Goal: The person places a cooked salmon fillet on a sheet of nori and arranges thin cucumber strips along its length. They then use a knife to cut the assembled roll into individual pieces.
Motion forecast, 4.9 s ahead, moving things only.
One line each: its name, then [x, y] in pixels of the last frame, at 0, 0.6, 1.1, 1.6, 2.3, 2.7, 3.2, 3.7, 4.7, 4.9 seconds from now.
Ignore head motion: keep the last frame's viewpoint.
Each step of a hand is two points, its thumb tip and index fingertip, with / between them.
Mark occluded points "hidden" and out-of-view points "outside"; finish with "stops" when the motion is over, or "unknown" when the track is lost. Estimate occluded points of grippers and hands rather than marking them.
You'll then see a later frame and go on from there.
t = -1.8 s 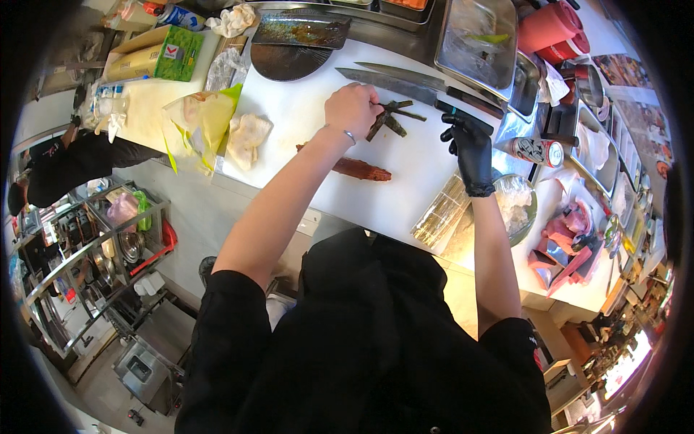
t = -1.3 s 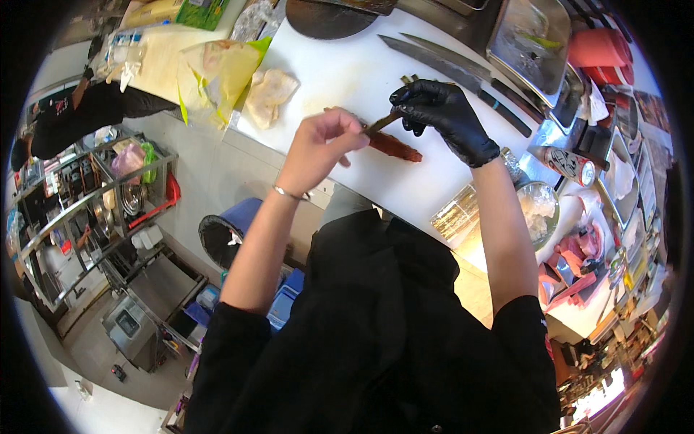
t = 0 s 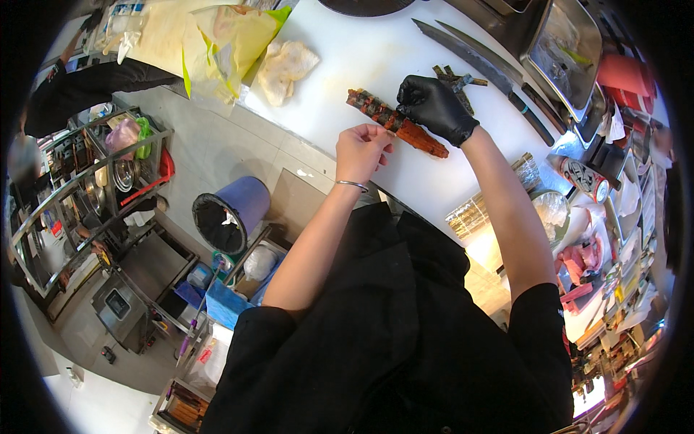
nori strip: hidden hidden [460, 82] [469, 82] [406, 125] [411, 136] [408, 131] [406, 129] hidden hidden
left hand: [391, 133]/[386, 138] [372, 124]/[361, 120] [446, 90]/[444, 78] [450, 86]/[450, 78] [390, 148]/[382, 140] [396, 156]/[388, 151] [392, 149]/[372, 147] [397, 137]/[375, 135] [442, 79]/[437, 72] [444, 80]/[438, 74]
right hand: [402, 109]/[404, 101] [460, 77]/[465, 68] [460, 83]/[469, 79] [477, 87]/[473, 78] [429, 99]/[429, 99] [420, 118]/[415, 111] [419, 109]/[419, 97] [412, 117]/[413, 113] [482, 98]/[481, 85] [473, 91]/[480, 74]

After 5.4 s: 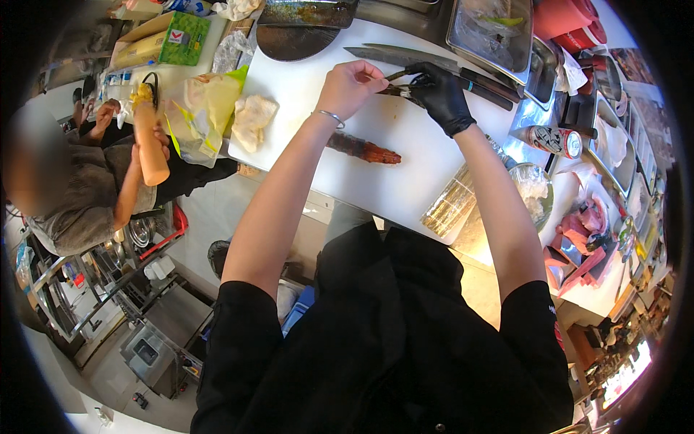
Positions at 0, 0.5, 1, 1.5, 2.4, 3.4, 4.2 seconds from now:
nori strip: [396, 75] [367, 118] [367, 156] [369, 154] hidden [376, 155] [376, 155]
nori strip: hidden hidden hidden hidden hidden [402, 94] [374, 126]
left hand: [382, 83]/[377, 82] [362, 136]/[357, 132] [364, 171]/[347, 176] [366, 164]/[345, 168] [338, 129]/[328, 119] [327, 172]/[328, 144] [350, 146]/[337, 119]
right hand: [409, 90]/[407, 70] [387, 108]/[381, 102] [378, 132]/[380, 129] [377, 136]/[380, 134] [425, 94]/[426, 83] [428, 96]/[429, 89] [405, 123]/[400, 116]

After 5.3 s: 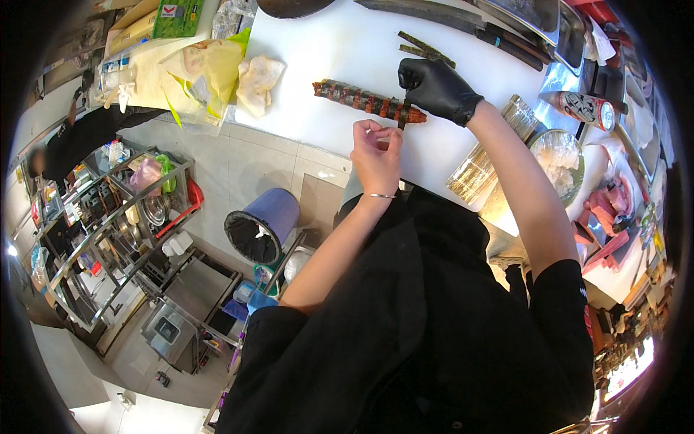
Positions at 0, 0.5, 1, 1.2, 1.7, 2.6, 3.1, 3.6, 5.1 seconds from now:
nori strip: [414, 51] [414, 51] [414, 51] [426, 56] [427, 65] [425, 73] [439, 77] [413, 118] [415, 116]
left hand: [397, 131]/[378, 129] [397, 123]/[375, 122] [392, 127]/[373, 126] [365, 117]/[350, 112] [368, 51]/[367, 33] [397, 71]/[394, 54] [416, 73]/[417, 68] [406, 133]/[394, 134] [410, 128]/[390, 132]
right hand: [412, 91]/[409, 88] [409, 93]/[407, 94] [420, 66]/[422, 61] [441, 63]/[446, 56] [456, 67]/[448, 56] [452, 75]/[453, 73] [447, 80]/[445, 62] [420, 97]/[417, 91] [417, 100]/[418, 86]

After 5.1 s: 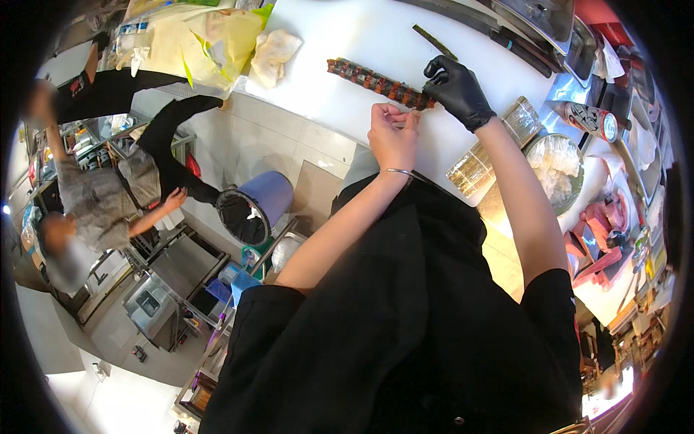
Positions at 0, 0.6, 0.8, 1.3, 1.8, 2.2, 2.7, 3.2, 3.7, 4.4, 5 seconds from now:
long knife with teal-banded black handle: [472, 23] [472, 23] [472, 23] [472, 23] [472, 23] [472, 23] [472, 23] [484, 27] [554, 86] [494, 176] [404, 128]
crumpled white cloth: [273, 55] [273, 55] [273, 55] [273, 55] [273, 55] [273, 55] [306, 35] [303, 48] [288, 50] [301, 46] [310, 50]
left hand: [416, 112]/[397, 114] [406, 118]/[386, 110] [405, 122]/[389, 109] [409, 123]/[392, 106] [328, 111]/[322, 91] [316, 59]/[324, 35] [297, 55]/[306, 33] [293, 61]/[294, 46] [286, 69]/[291, 50] [302, 65]/[303, 45] [313, 61]/[308, 46]
right hand: [426, 86]/[429, 74] [428, 86]/[423, 88] [430, 92]/[421, 92] [437, 93]/[425, 89] [449, 105]/[455, 82] [452, 106]/[464, 85] [476, 170]/[499, 158] [504, 55]/[503, 46] [540, 100]/[543, 89] [503, 182]/[499, 173] [383, 157]/[388, 150]

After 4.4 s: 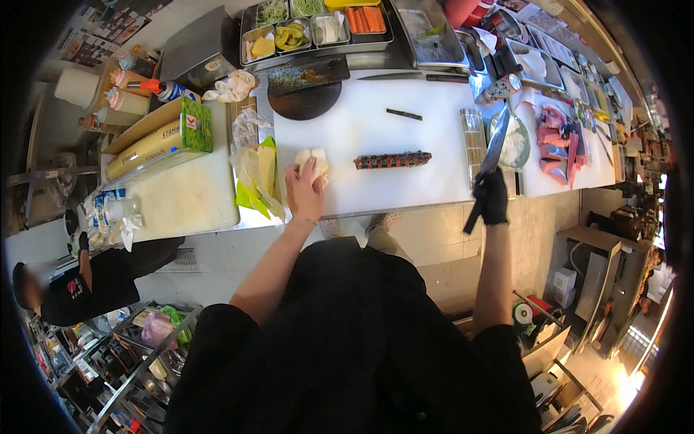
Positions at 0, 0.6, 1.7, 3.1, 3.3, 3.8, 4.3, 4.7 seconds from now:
long knife with teal-banded black handle: [488, 168] [421, 184] [398, 177] [398, 184] [400, 195] [420, 183] [422, 181] [414, 184]
left hand: [318, 181]/[313, 163] [320, 176]/[311, 165] [379, 171]/[392, 140] [387, 170]/[403, 164] [386, 167]/[398, 168] [403, 167]/[417, 138] [400, 163]/[409, 151] [405, 166]/[417, 154]
right hand: [492, 170]/[485, 168] [415, 214]/[414, 208] [395, 214]/[402, 183] [394, 224]/[399, 190] [395, 239]/[404, 203] [416, 222]/[424, 191] [421, 224]/[424, 185] [414, 226]/[414, 190]

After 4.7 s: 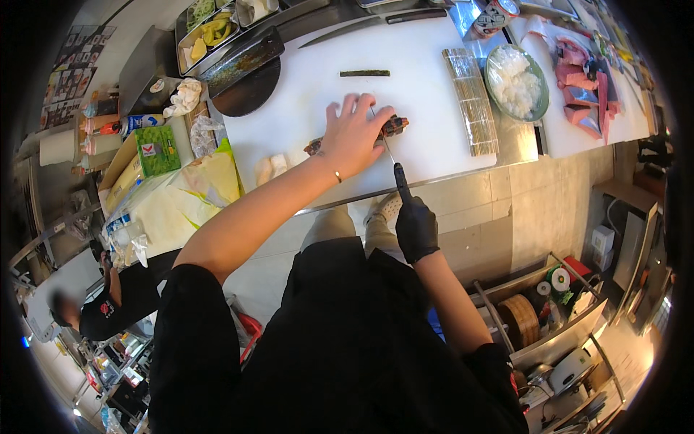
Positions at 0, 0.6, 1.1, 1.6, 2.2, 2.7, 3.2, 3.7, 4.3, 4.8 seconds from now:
long knife with teal-banded black handle: [394, 159] [410, 162] [408, 166] [407, 170] [420, 208] [391, 164] [380, 158] [391, 179] [395, 198] [371, 164]
left hand: [377, 139]/[388, 122] [383, 135]/[396, 100] [385, 132]/[385, 121] [383, 133]/[385, 123] [378, 142]/[395, 135] [360, 145]/[376, 101] [361, 142]/[374, 122] [362, 142]/[372, 126] [359, 143]/[376, 140] [335, 150]/[350, 99]
right hand: [406, 208]/[398, 166] [417, 211]/[414, 190] [417, 219]/[414, 170] [420, 227]/[415, 174] [430, 258]/[426, 217] [399, 213]/[397, 176] [389, 211]/[387, 169] [407, 237]/[399, 186] [409, 248]/[404, 205] [380, 212]/[377, 183]

